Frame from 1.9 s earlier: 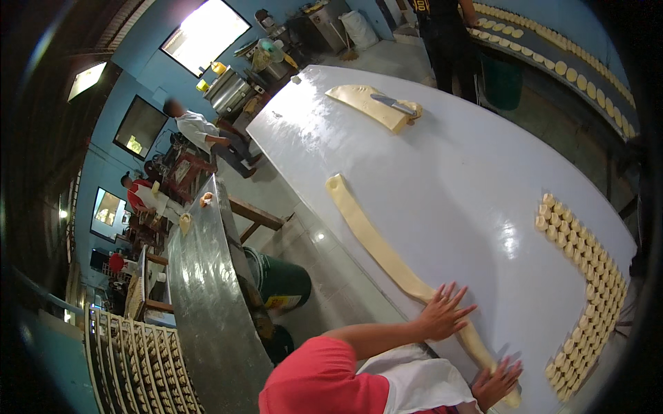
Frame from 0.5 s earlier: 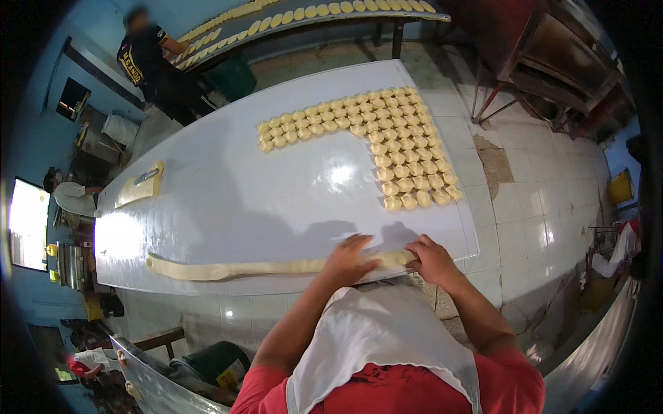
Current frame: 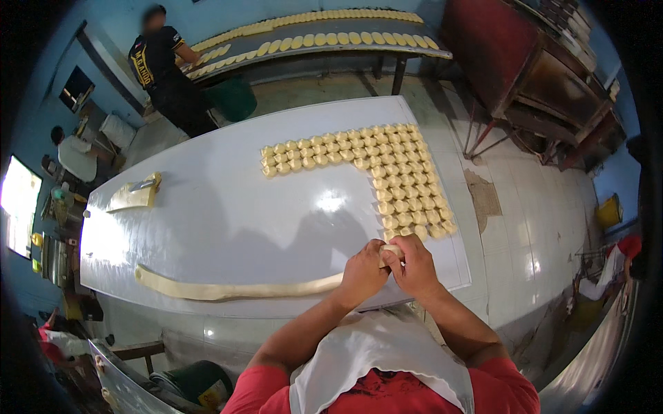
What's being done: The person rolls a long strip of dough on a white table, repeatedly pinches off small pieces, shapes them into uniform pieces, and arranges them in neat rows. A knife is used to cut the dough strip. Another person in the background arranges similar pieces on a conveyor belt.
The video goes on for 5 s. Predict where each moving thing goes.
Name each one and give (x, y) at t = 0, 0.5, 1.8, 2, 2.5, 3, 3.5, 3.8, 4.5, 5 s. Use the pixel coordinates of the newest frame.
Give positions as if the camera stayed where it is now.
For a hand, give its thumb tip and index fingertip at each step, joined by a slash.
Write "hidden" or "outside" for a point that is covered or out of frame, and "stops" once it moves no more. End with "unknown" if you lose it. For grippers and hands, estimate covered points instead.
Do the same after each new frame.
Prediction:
long dough strip: (264, 291) (246, 281) (235, 283) (236, 282) (243, 278) (242, 286) (237, 285) (252, 282) (240, 287) (246, 286)
small dough piece: hidden (367, 220) (365, 175) stops
small dough piece: hidden hidden (345, 230) (349, 221) (367, 190) stops
small dough piece: hidden hidden hidden hidden hidden hidden (355, 228) (367, 203) (371, 198) (371, 198)
left hand: (387, 262)/(381, 243) (364, 231)/(358, 224) (354, 238)/(345, 226) (360, 233)/(354, 226) (372, 251)/(369, 246) (369, 264)/(356, 235) (358, 240)/(351, 236) (379, 272)/(378, 264) (352, 265)/(340, 247) (355, 268)/(355, 259)
right hand: (386, 255)/(392, 242) (351, 210)/(358, 211) (343, 223)/(349, 219) (343, 218)/(352, 218) (366, 201)/(371, 187) (354, 246)/(354, 237) (346, 225)/(354, 224) (359, 210)/(370, 202) (346, 242)/(347, 236) (351, 224)/(360, 224)

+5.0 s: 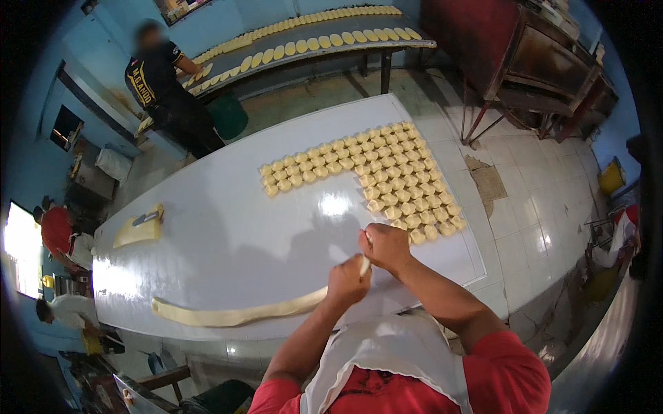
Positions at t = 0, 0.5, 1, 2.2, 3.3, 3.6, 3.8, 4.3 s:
long dough strip: (264, 310) (256, 315) (258, 319) (235, 323) (234, 326) (226, 324) (219, 326) (222, 319)
small dough piece: (370, 236) (377, 218) (386, 220) hidden hidden hidden hidden hidden
left hand: (369, 278)/(368, 269) (368, 268)/(355, 250) (351, 278)/(340, 270) (349, 309)/(341, 289) (349, 315)/(332, 275) (339, 312)/(327, 280) (325, 303)/(316, 284) (326, 273)/(326, 265)
right hand: (360, 236)/(369, 235) (369, 231)/(373, 214) (340, 272)/(345, 266) (336, 296)/(340, 287) (369, 260)/(374, 246) (321, 298)/(323, 287) (304, 295)/(310, 288) (323, 218)/(336, 213)

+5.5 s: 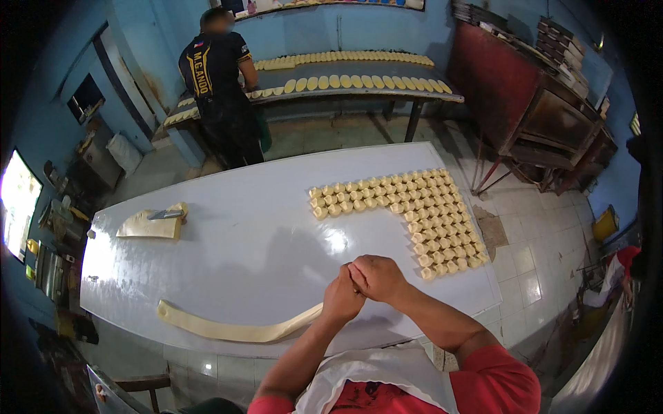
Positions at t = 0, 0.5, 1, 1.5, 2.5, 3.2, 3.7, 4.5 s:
long dough strip: (259, 334) (273, 327) (265, 334) (255, 335) (263, 331) (246, 332) (253, 326) (235, 338)
small dough piece: (357, 271) (383, 211) (384, 210) (384, 210) hidden hidden hidden hidden
small dough piece: hidden hidden hidden (351, 280) hidden (365, 212) stops
small dough piece: hidden hidden hidden hidden hidden (335, 270) (360, 217) (358, 215)
left hand: (363, 281)/(354, 273) (384, 300)/(381, 293) (369, 291)/(343, 264) (354, 288)/(349, 281) (378, 289)/(354, 258) (344, 290)/(343, 278) (348, 301)/(344, 296) (328, 294)/(321, 284)
right hand: (351, 270)/(359, 270) (377, 223)/(385, 215) (359, 291)/(355, 286) (344, 278)/(351, 275) (368, 284)/(367, 282) (330, 267)/(339, 269) (360, 227)/(362, 215) (315, 287)/(321, 283)

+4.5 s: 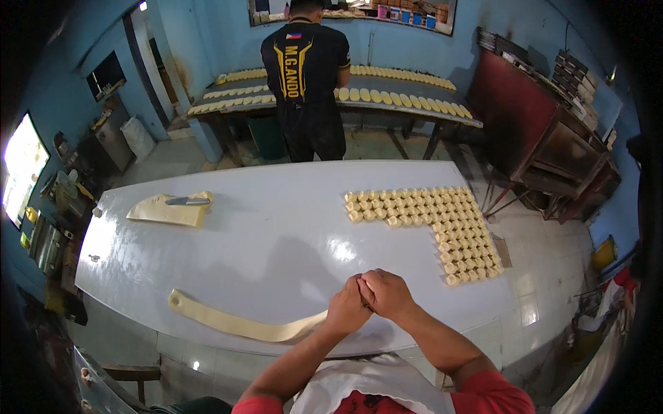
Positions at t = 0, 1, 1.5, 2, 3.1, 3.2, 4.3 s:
long dough strip: (269, 332) (269, 328) (258, 327) (271, 324) (260, 326) (263, 324) (259, 307)
small dough piece: (367, 284) (383, 221) (383, 221) (383, 221) (383, 221) (383, 221) hidden
small dough piece: hidden hidden (353, 267) (369, 226) (372, 223) (372, 223) hidden
left hand: (370, 291)/(362, 281) (371, 291)/(345, 258) (359, 281)/(351, 273) (373, 299)/(370, 294) (359, 297)/(356, 292) (371, 306)/(367, 297) (228, 285)/(224, 288)
right hand: (362, 282)/(367, 278) (359, 284)/(353, 276) (347, 268)/(354, 269) (368, 238)/(371, 228) (345, 259)/(354, 258) (352, 253)/(360, 252) (344, 300)/(343, 289)

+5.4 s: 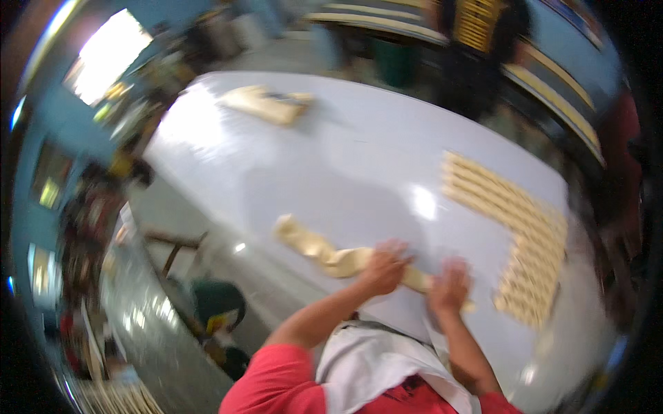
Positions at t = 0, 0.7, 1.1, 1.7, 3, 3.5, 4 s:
long dough strip: (357, 262) (377, 269) (376, 261) (363, 263) (378, 267) (368, 269) (382, 279)
small dough piece: hidden hidden hidden hidden (506, 230) (521, 232) hidden
small dough piece: hidden hidden hidden hidden hidden (474, 270) (499, 228)
left hand: (403, 272)/(412, 254) (442, 314)/(450, 295) (460, 278)/(459, 254) (455, 314)/(457, 303) (465, 289)/(468, 254) (462, 274)/(462, 261) (473, 313)/(477, 305)
right hand: (437, 280)/(449, 263) (452, 299)/(465, 280) (480, 272)/(496, 255) (467, 310)/(474, 300) (494, 238)/(503, 231) (467, 262)/(473, 262) (484, 232)/(494, 229)

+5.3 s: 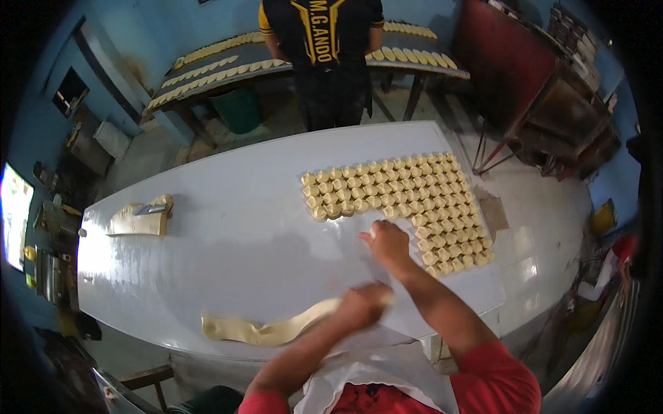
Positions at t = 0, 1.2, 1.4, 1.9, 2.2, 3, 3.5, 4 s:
long dough strip: (290, 329) (274, 337) (295, 326) (279, 338) (272, 337) (277, 337) (268, 337) (271, 333)
small dough piece: (374, 231) (379, 215) (379, 215) hidden hidden hidden hidden hidden
small dough piece: hidden (350, 267) (371, 231) (365, 217) stops
small dough piece: hidden hidden hidden hidden (335, 292) (348, 220) stops
small dough piece: hidden hidden hidden hidden hidden hidden (330, 282) (334, 248)
left hand: (386, 307)/(390, 297) (354, 282)/(351, 272) (384, 313)/(385, 301) (364, 290)/(335, 256) (352, 294)/(339, 283) (363, 302)/(357, 293) (344, 292)/(329, 282) (344, 287)/(341, 280)
right hand: (367, 237)/(377, 233) (344, 264)/(351, 262) (359, 238)/(366, 232) (356, 245)/(357, 238) (338, 288)/(340, 277) (351, 229)/(354, 217) (328, 285)/(327, 274) (324, 250)/(335, 244)

